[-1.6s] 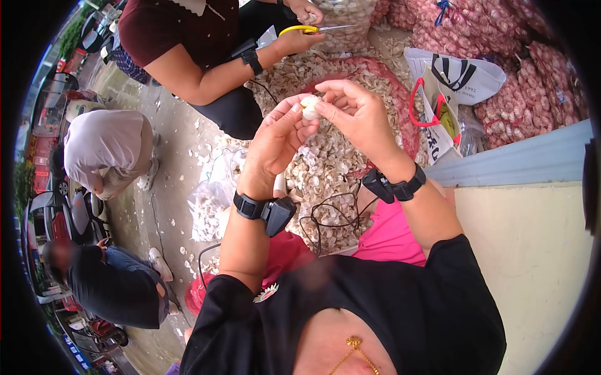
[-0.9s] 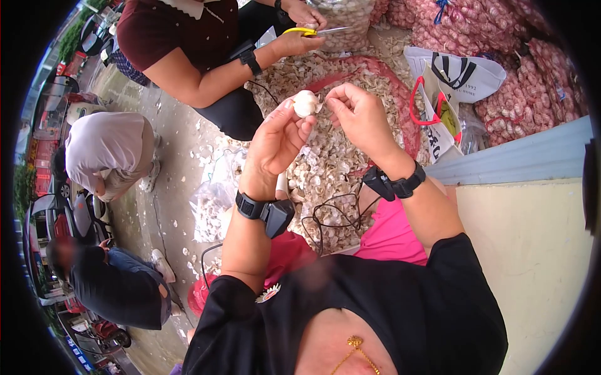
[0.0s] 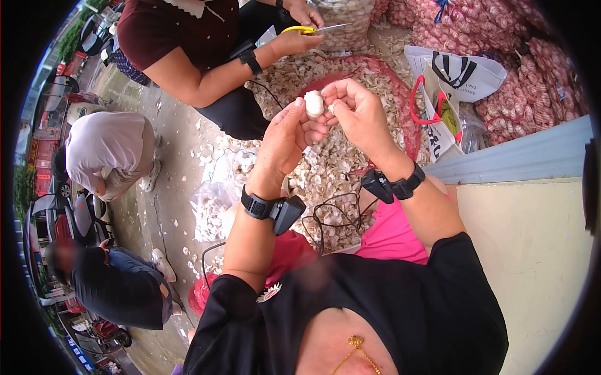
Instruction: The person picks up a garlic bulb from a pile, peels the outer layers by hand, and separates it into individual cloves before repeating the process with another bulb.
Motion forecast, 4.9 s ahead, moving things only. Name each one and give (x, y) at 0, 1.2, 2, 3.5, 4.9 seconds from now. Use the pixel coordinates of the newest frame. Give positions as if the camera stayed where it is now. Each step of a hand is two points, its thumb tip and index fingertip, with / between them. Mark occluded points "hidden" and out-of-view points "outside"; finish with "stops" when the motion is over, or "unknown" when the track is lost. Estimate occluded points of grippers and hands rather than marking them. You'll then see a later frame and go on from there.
white garlic bulb: (314, 104) (307, 105) (304, 105) (291, 116) (299, 118)
left hand: (296, 98)/(320, 105) (294, 97)/(312, 103) (290, 97)/(309, 106) (287, 103)/(299, 116) (293, 103)/(307, 116)
right hand: (331, 97)/(325, 99) (322, 96)/(324, 99) (316, 101)/(316, 95) (299, 116)/(298, 108) (311, 123)/(317, 119)

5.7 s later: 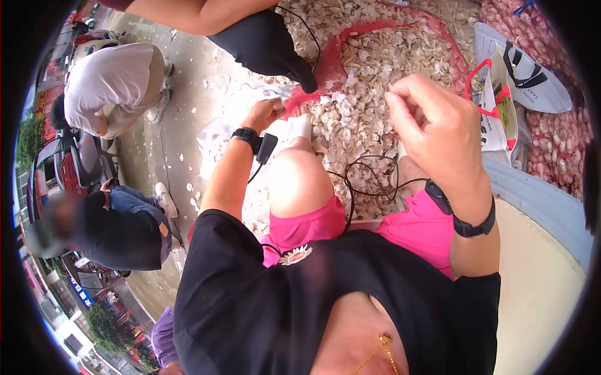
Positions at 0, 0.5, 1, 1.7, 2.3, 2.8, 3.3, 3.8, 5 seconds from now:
white garlic bulb: hidden hidden hidden (386, 73) (435, 75) (425, 83) (433, 70) (418, 74) (420, 68)
left hand: (278, 95)/(282, 98) (322, 113)/(321, 96) (331, 126)/(337, 124) (379, 44)/(387, 71) (431, 82)/(427, 61) (408, 72)/(406, 65) (385, 59)/(379, 59) (403, 80)/(397, 75) (411, 72)/(406, 59)
right hand: (396, 97)/(406, 101) (380, 106)/(383, 101) (366, 112)/(371, 108) (387, 92)/(391, 55) (435, 94)/(436, 59) (416, 96)/(425, 63) (441, 84)/(437, 50) (422, 86)/(423, 56) (428, 83)/(423, 47)

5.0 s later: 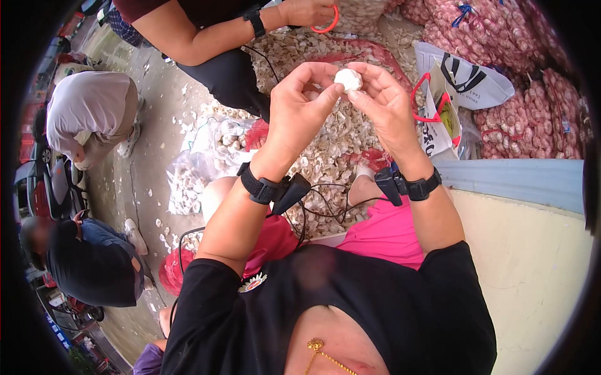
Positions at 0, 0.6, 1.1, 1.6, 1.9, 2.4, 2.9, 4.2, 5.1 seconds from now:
white garlic bulb: (347, 81) (354, 88) (358, 90) (357, 82) (355, 83) (347, 84) (334, 88) (334, 120) (309, 76)
left hand: (341, 84)/(337, 76) (345, 99)/(345, 88) (348, 100)/(346, 89) (350, 89)/(345, 83) (340, 89)/(339, 85) (349, 87)/(346, 78) (350, 94)/(342, 78) (339, 135)/(338, 125) (292, 59)/(326, 69)
right hand: (354, 90)/(350, 66) (359, 93)/(347, 74) (364, 92)/(350, 76) (363, 91)/(357, 64) (359, 92)/(353, 67) (351, 97)/(349, 69) (355, 87)/(350, 77) (350, 111)/(344, 113) (323, 107)/(330, 85)

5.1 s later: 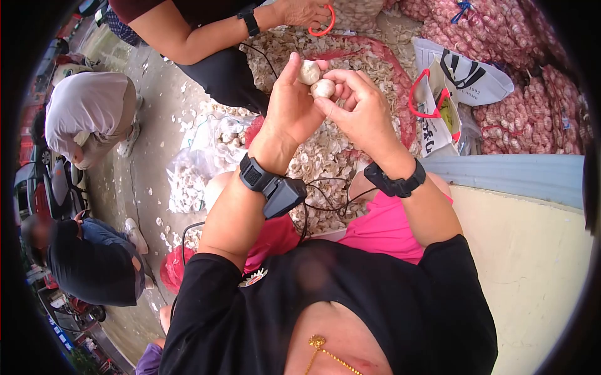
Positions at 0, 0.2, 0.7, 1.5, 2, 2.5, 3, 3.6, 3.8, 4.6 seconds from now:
white garlic bulb: (309, 72) (305, 72) (318, 96) hidden hidden hidden hidden hidden hidden (305, 110)
white garlic bulb: (323, 90) (331, 85) (339, 76) (333, 81) (338, 83) (329, 80) (335, 90) (334, 91) (336, 92) (329, 82)
left hand: (291, 55)/(326, 65) (290, 56)/(322, 61) (316, 70)/(328, 61) (344, 92)/(339, 69) (342, 90)/(340, 72) (333, 86)/(336, 79) (340, 98)/(340, 85) (335, 95)/(336, 82) (334, 96)/(337, 81) (326, 83)/(330, 74)
right hand: (323, 103)/(329, 81) (327, 96)/(335, 77) (337, 90)/(347, 71) (351, 85)/(351, 74) (359, 78)/(363, 76) (353, 81)/(351, 68) (353, 86)/(356, 85) (344, 92)/(341, 87) (350, 91)/(344, 88) (349, 86)/(349, 74)

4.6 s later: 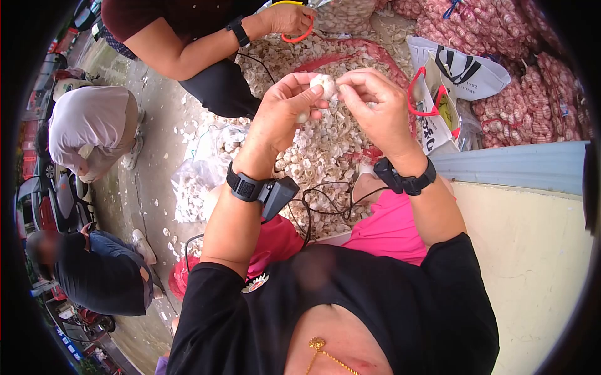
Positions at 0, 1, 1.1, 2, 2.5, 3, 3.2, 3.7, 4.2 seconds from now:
white garlic bulb: (323, 87) (325, 86) (326, 88) (325, 101) (328, 100) (323, 94) (320, 93) (322, 98) (323, 93)
left hand: (319, 88)/(323, 79) (318, 88)/(323, 75) (319, 90)/(325, 76) (328, 100)/(329, 93) (325, 101)/(331, 91) (319, 92)/(328, 83) (325, 99)/(328, 85) (328, 107)/(328, 91) (326, 100)/(329, 82)
right hand: (342, 90)/(341, 78) (337, 98)/(341, 101) (336, 98)/(339, 101) (338, 101)/(341, 97) (349, 92)/(353, 90) (342, 91)/(338, 81) (338, 97)/(336, 87) (337, 98)/(342, 98) (354, 88)/(352, 78)

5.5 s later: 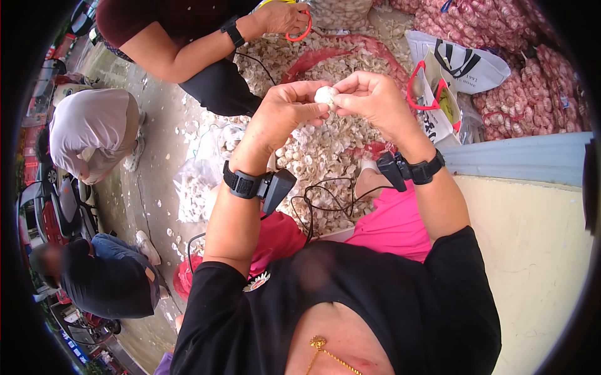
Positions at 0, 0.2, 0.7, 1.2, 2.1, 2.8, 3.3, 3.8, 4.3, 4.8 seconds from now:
white garlic bulb: hidden hidden (296, 117) (331, 159) (374, 216) hidden hidden hidden (328, 127) hidden
white garlic bulb: hidden hidden hidden hidden hidden hidden hidden (322, 92) (347, 107) (367, 102)
left hand: (327, 106)/(332, 87) (324, 105)/(330, 86) (316, 96)/(325, 83) (324, 101)/(330, 87) (383, 212)/(387, 213) (322, 149)/(331, 154) (325, 149)/(329, 151) (319, 102)/(311, 95) (339, 96)/(346, 108) (361, 103)/(362, 107)
right hand: (336, 96)/(334, 91) (340, 95)/(336, 90) (340, 91)/(333, 88) (338, 96)/(334, 93) (312, 140)/(307, 135) (307, 128)/(299, 127) (324, 135)/(325, 131) (326, 99)/(320, 83) (354, 113)/(346, 90) (369, 107)/(366, 88)

